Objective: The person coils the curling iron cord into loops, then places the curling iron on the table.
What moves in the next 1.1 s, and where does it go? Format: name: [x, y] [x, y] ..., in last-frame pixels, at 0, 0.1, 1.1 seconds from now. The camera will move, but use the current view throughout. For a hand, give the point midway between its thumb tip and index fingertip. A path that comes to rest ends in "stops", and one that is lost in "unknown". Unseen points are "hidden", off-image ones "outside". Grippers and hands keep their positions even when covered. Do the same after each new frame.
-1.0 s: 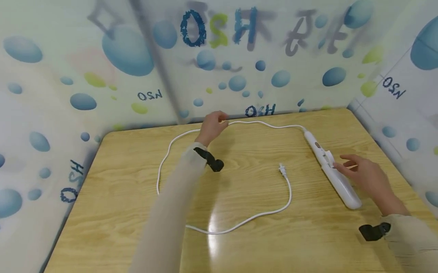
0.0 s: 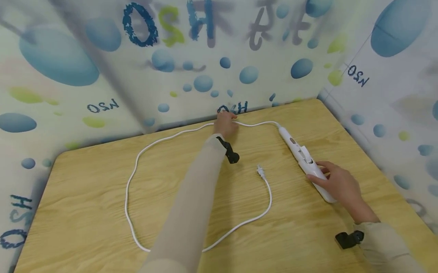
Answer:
white curling iron: [307, 163] [307, 163] [304, 151]

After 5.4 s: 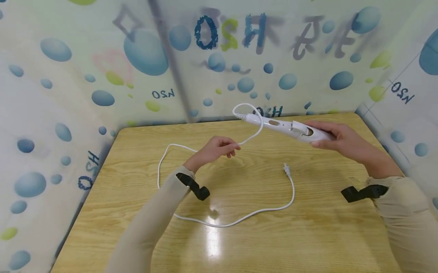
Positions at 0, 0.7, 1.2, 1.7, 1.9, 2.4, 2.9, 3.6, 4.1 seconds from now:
white curling iron: [289, 129] [287, 152] [278, 166] [274, 161] [275, 154] [281, 136] [285, 131] [286, 130] [291, 129]
white power cord: [159, 178] [159, 172] [165, 156] [169, 202] [176, 159] [167, 175] [167, 176] [168, 176] [173, 165]
left hand: [235, 147] [230, 141] [230, 137] [239, 137] [240, 141] [239, 153] [239, 150] [241, 147] [237, 148]
right hand: [305, 133] [302, 150] [293, 162] [287, 160] [288, 155] [294, 140] [300, 135] [300, 135] [306, 135]

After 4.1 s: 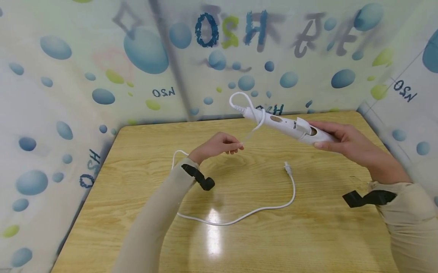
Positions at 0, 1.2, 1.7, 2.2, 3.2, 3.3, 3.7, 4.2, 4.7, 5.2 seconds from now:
white curling iron: [292, 127] [272, 173] [275, 168] [276, 153] [283, 138] [282, 139] [290, 137] [291, 140] [279, 165] [274, 183]
white power cord: [173, 163] [176, 205] [174, 196] [179, 212] [168, 179] [168, 179] [181, 211] [182, 208] [182, 198] [184, 190]
left hand: [237, 146] [236, 140] [238, 125] [248, 144] [243, 155] [243, 153] [242, 144] [238, 143] [234, 138] [232, 130]
right hand: [308, 133] [288, 167] [289, 166] [290, 154] [296, 141] [296, 142] [305, 141] [306, 143] [299, 164] [291, 178]

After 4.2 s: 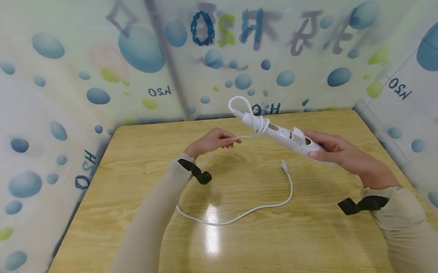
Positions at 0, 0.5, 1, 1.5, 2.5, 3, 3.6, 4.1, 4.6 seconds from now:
white curling iron: [287, 139] [276, 164] [271, 182] [267, 182] [278, 134] [288, 124] [288, 131] [292, 134] [284, 158]
white power cord: [179, 209] [179, 198] [181, 190] [182, 187] [206, 218] [196, 212] [183, 195] [187, 191] [190, 188]
left hand: [235, 142] [230, 138] [228, 129] [235, 125] [250, 153] [227, 145] [225, 138] [226, 132] [233, 131]
right hand: [303, 142] [295, 163] [287, 177] [281, 178] [288, 140] [297, 129] [299, 138] [305, 140] [296, 155]

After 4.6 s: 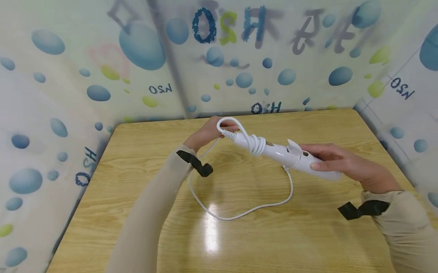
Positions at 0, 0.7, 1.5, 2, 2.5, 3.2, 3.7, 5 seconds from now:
white curling iron: [285, 156] [274, 174] [266, 167] [270, 151] [278, 132] [281, 134] [293, 125] [266, 178]
white power cord: [190, 186] [191, 186] [203, 199] [211, 209] [198, 198] [199, 198] [202, 197] [213, 189]
left hand: [235, 130] [236, 134] [243, 126] [253, 144] [241, 160] [234, 139] [229, 137] [241, 129]
right hand: [298, 154] [286, 172] [278, 165] [280, 152] [289, 135] [290, 134] [299, 127] [278, 172]

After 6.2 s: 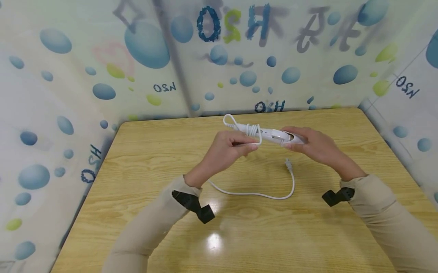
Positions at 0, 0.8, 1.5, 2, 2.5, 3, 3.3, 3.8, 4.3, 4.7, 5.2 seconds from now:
white curling iron: [272, 135] [273, 132] [282, 117] [283, 118] [271, 146] [266, 178] [268, 164] [263, 154] [264, 145] [273, 124] [276, 123]
white power cord: [215, 187] [215, 189] [207, 184] [207, 180] [219, 182] [215, 166] [215, 167] [218, 171] [222, 177] [223, 178] [219, 178]
left hand: [254, 144] [251, 140] [234, 143] [232, 138] [238, 131] [235, 140] [236, 139] [246, 139] [245, 138] [245, 146] [243, 143]
right hand: [280, 136] [281, 135] [296, 121] [296, 121] [284, 146] [278, 172] [280, 162] [273, 154] [273, 146] [284, 127] [290, 125]

